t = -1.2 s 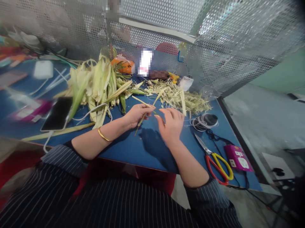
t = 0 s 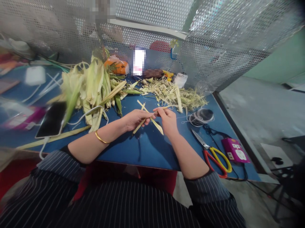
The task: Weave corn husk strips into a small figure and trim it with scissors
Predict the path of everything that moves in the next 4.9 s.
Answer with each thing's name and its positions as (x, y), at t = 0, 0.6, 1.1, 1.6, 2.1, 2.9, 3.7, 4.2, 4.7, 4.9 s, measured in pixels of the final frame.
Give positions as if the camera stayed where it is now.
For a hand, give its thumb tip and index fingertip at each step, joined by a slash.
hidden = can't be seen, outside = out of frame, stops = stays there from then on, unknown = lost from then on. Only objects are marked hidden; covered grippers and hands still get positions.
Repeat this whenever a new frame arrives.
woven corn husk strip figure: (152, 116) (149, 113) (148, 112) (148, 109) (147, 110) (159, 109) (158, 114) (152, 114) stops
left hand: (153, 115)/(154, 119) (150, 111)/(152, 112) (149, 110)/(151, 111) (147, 109)/(150, 108) (148, 109)/(151, 110) (144, 94)/(158, 109) (156, 118)/(162, 112) (154, 114)/(154, 116) stops
right hand: (157, 108)/(154, 111) (150, 115)/(152, 119) (150, 114)/(149, 116) (154, 113)/(152, 106) (155, 112)/(154, 114) (168, 103)/(166, 107) (163, 106)/(160, 109) (157, 110)/(155, 114) (157, 110)/(156, 112) (159, 108)/(157, 110)

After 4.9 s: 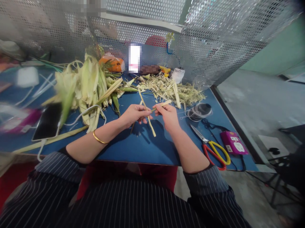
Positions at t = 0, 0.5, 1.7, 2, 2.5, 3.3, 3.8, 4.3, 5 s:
woven corn husk strip figure: (150, 111) (151, 120) (147, 109) (147, 108) (146, 108) (147, 109) (145, 108) (151, 111) (146, 107)
left hand: (152, 113)/(152, 114) (153, 122)/(152, 127) (148, 107)/(152, 106) (149, 111)/(153, 105) (150, 109)/(152, 108) (149, 109)/(147, 105) (146, 107)/(143, 107) (151, 114)/(153, 112) (148, 107)/(148, 106)
right hand: (156, 105)/(155, 107) (150, 110)/(152, 114) (152, 112)/(150, 113) (152, 111)/(150, 112) (143, 118)/(140, 119) (152, 109)/(153, 112) (148, 114)/(145, 114) (156, 107)/(156, 112) (148, 112)/(149, 115)

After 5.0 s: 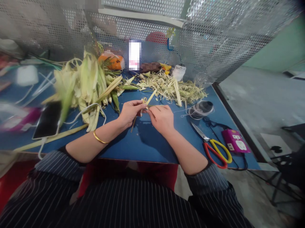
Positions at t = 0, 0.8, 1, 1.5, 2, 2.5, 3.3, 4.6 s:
woven corn husk strip figure: (146, 105) (149, 108) (150, 107) (151, 108) (151, 109) (152, 115) (155, 119) (144, 108)
left hand: (148, 105)/(148, 104) (152, 109)/(151, 109) (150, 109)/(149, 107) (150, 110)/(149, 108) (150, 112)/(151, 110) (151, 117)/(152, 117) (156, 123)/(154, 126) (149, 105)/(147, 105)
right hand: (148, 111)/(150, 114) (156, 104)/(152, 105) (155, 106)/(156, 108) (155, 111)/(159, 115) (153, 109)/(155, 108) (152, 109)/(154, 113) (156, 106)/(158, 111) (136, 129)/(135, 128)

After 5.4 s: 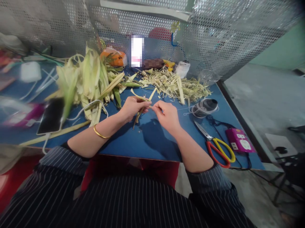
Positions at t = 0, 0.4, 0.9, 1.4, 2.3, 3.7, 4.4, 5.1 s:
woven corn husk strip figure: (148, 104) (152, 109) (154, 114) (155, 116) (155, 115) (148, 102) (147, 100) (145, 103)
left hand: (152, 103)/(150, 104) (156, 106)/(154, 113) (158, 115)/(155, 118) (158, 121)/(152, 125) (160, 118)/(158, 122) (151, 103)/(152, 100) (150, 100)/(150, 99) (149, 102)/(148, 102)
right hand: (152, 107)/(154, 112) (155, 102)/(158, 107) (156, 103)/(159, 97) (151, 108)/(156, 112) (152, 106)/(156, 110) (147, 113)/(148, 116) (151, 106)/(153, 104) (151, 109)/(151, 115)

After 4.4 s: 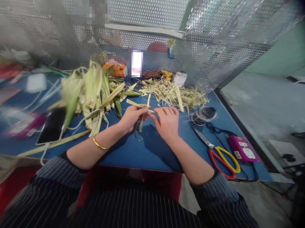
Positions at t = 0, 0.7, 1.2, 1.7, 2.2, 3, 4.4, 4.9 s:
woven corn husk strip figure: (147, 109) (145, 112) (151, 114) (152, 119) (151, 117) (153, 118) (149, 111) (154, 114)
left hand: (150, 109)/(150, 108) (149, 110)/(148, 111) (153, 112)/(152, 116) (158, 121)/(154, 123) (152, 109)/(155, 119) (156, 120)/(154, 124) (152, 113)/(151, 109) (156, 119)/(157, 113)
right hand: (151, 115)/(153, 112) (152, 117)/(151, 123) (156, 109)/(154, 112) (154, 111)/(156, 115) (159, 106)/(155, 113) (156, 111)/(155, 114) (149, 119)/(153, 125) (160, 107)/(161, 110)

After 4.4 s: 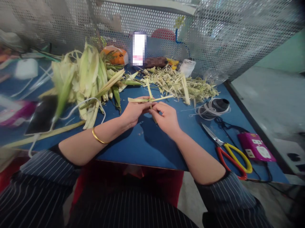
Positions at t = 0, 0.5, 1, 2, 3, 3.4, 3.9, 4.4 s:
woven corn husk strip figure: (152, 101) (157, 105) (157, 105) (157, 110) (151, 105) (150, 105) (149, 104) (155, 105)
left hand: (155, 104)/(153, 99) (158, 111)/(160, 103) (160, 106)/(162, 106) (161, 111)/(160, 114) (151, 106)/(153, 108) (153, 104)/(155, 105) (153, 102)/(155, 104) (154, 105)/(159, 103)
right hand: (151, 111)/(156, 117) (164, 96)/(164, 100) (163, 96)/(163, 102) (161, 99)/(162, 106) (156, 106)/(155, 109) (156, 106)/(156, 110) (147, 113)/(144, 114) (157, 104)/(159, 107)

